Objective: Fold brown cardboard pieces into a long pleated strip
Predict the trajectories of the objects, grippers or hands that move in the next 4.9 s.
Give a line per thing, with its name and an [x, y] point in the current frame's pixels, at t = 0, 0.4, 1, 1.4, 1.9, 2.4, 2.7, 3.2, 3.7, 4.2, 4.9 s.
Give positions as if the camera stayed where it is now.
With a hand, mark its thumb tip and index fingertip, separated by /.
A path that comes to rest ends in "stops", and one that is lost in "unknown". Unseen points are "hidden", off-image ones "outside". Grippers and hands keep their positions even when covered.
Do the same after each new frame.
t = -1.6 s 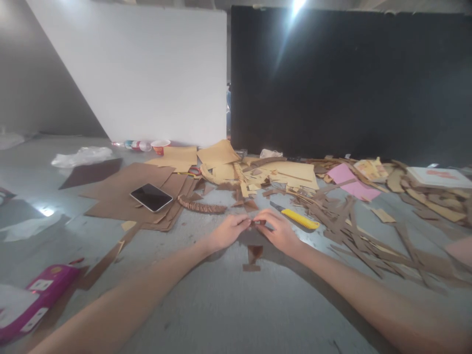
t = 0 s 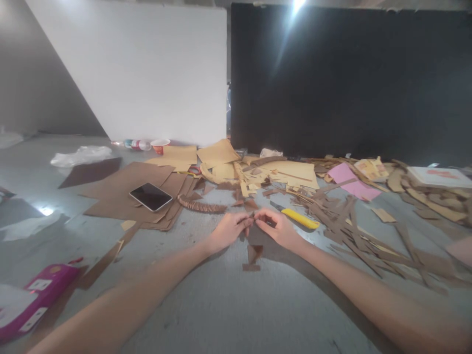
long pleated brown cardboard strip: [201, 207] [201, 207] [201, 207] [201, 207] [201, 207] [201, 207] [201, 207] [201, 207] [206, 207] [212, 211] [217, 217]
left hand: [252, 219]/[246, 233] [251, 215]/[249, 230] [251, 213]/[254, 221] [250, 212]/[251, 220] [256, 224]/[253, 236] [259, 227]/[254, 237] [259, 227]/[252, 238] [251, 221]/[253, 230] [237, 222]/[245, 203] [235, 223]/[245, 208] [245, 220]/[257, 214]
right hand: [257, 221]/[255, 222] [258, 219]/[252, 220] [260, 219]/[251, 219] [262, 216]/[255, 218] [256, 222]/[260, 230] [259, 219]/[261, 227] [259, 219]/[261, 228] [260, 216]/[261, 224] [260, 216]/[261, 222] [258, 218]/[257, 222] [262, 213]/[260, 217]

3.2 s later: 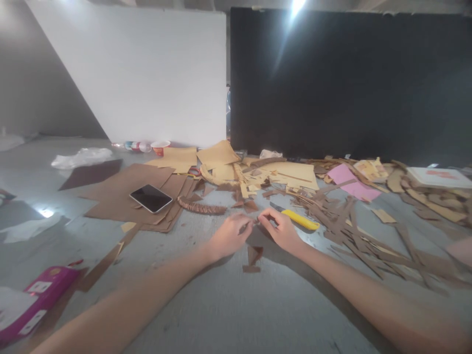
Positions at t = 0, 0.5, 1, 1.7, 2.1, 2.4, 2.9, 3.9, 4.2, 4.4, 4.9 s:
long pleated brown cardboard strip: [201, 209] [206, 208] [212, 212] [217, 218] stops
left hand: [251, 223]/[253, 231] [238, 223]/[245, 204] [235, 224]/[245, 209] [246, 221]/[257, 215] [248, 220]/[255, 220] [249, 220]/[254, 221] [250, 221]/[255, 221] [249, 224]/[258, 218] [250, 222]/[256, 222] [250, 221]/[256, 221] [250, 218]/[251, 214]

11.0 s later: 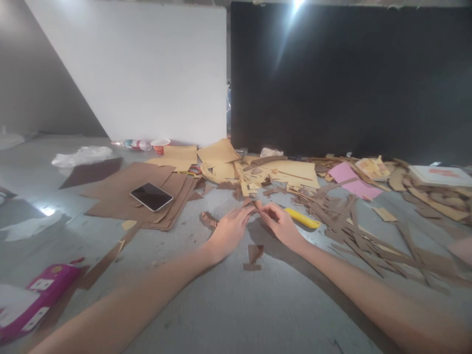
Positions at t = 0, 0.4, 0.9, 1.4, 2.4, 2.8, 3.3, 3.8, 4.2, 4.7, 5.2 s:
long pleated brown cardboard strip: [213, 223] [213, 223] [214, 223] [216, 221] [216, 222] [216, 221] [216, 221] [214, 222] [202, 221] stops
left hand: [246, 217]/[255, 210] [246, 217]/[256, 210] [248, 219]/[258, 211] [250, 220]/[261, 212] [250, 222]/[261, 214] [251, 223]/[261, 215] [251, 222]/[261, 214] [249, 221]/[258, 214] [237, 218]/[245, 218] [238, 219]/[245, 213] [246, 211]/[245, 201]
right hand: [261, 213]/[260, 216] [261, 213]/[261, 217] [259, 216]/[258, 217] [260, 214]/[258, 218] [259, 220]/[257, 222] [258, 220]/[258, 222] [259, 218]/[260, 223] [259, 218]/[259, 223] [261, 215]/[259, 221] [263, 214]/[257, 211] [265, 217]/[255, 207]

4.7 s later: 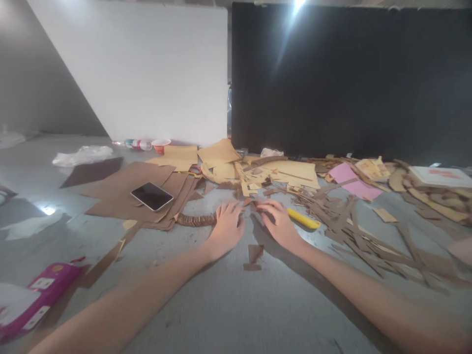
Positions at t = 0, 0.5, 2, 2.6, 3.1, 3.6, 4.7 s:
small brown cardboard piece: [257, 206] [255, 208] [253, 217] [253, 217] [252, 218] [253, 219] [256, 222]
left hand: [238, 219]/[246, 213] [246, 211]/[246, 201] [252, 216]/[251, 215] [258, 224]/[256, 221] [257, 222]/[254, 226] [256, 226]/[254, 228] [256, 222]/[252, 230]
right hand: [263, 214]/[258, 211] [265, 217]/[255, 207] [257, 221]/[256, 224] [257, 219]/[258, 214] [257, 220]/[258, 215] [257, 220]/[257, 216] [252, 224]/[261, 230]

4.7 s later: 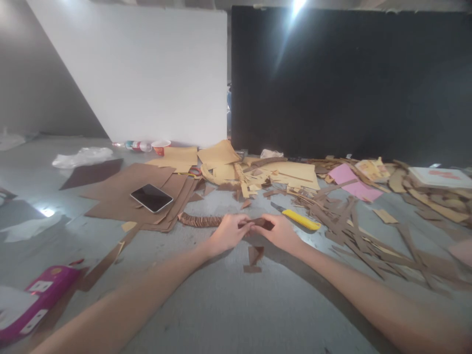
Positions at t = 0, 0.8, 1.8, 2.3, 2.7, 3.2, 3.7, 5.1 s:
left hand: [256, 223]/[252, 232] [253, 225]/[249, 232] [249, 239]/[256, 231] [248, 237]/[258, 227] [248, 236]/[257, 224] [250, 233]/[259, 224] [246, 235]/[256, 229] [244, 230]/[253, 229]
right hand: [252, 226]/[261, 232] [256, 221]/[265, 232] [259, 222]/[258, 220] [261, 221]/[258, 221] [262, 220]/[256, 218] [265, 221]/[255, 219] [266, 223]/[253, 221] [265, 227]/[253, 225]

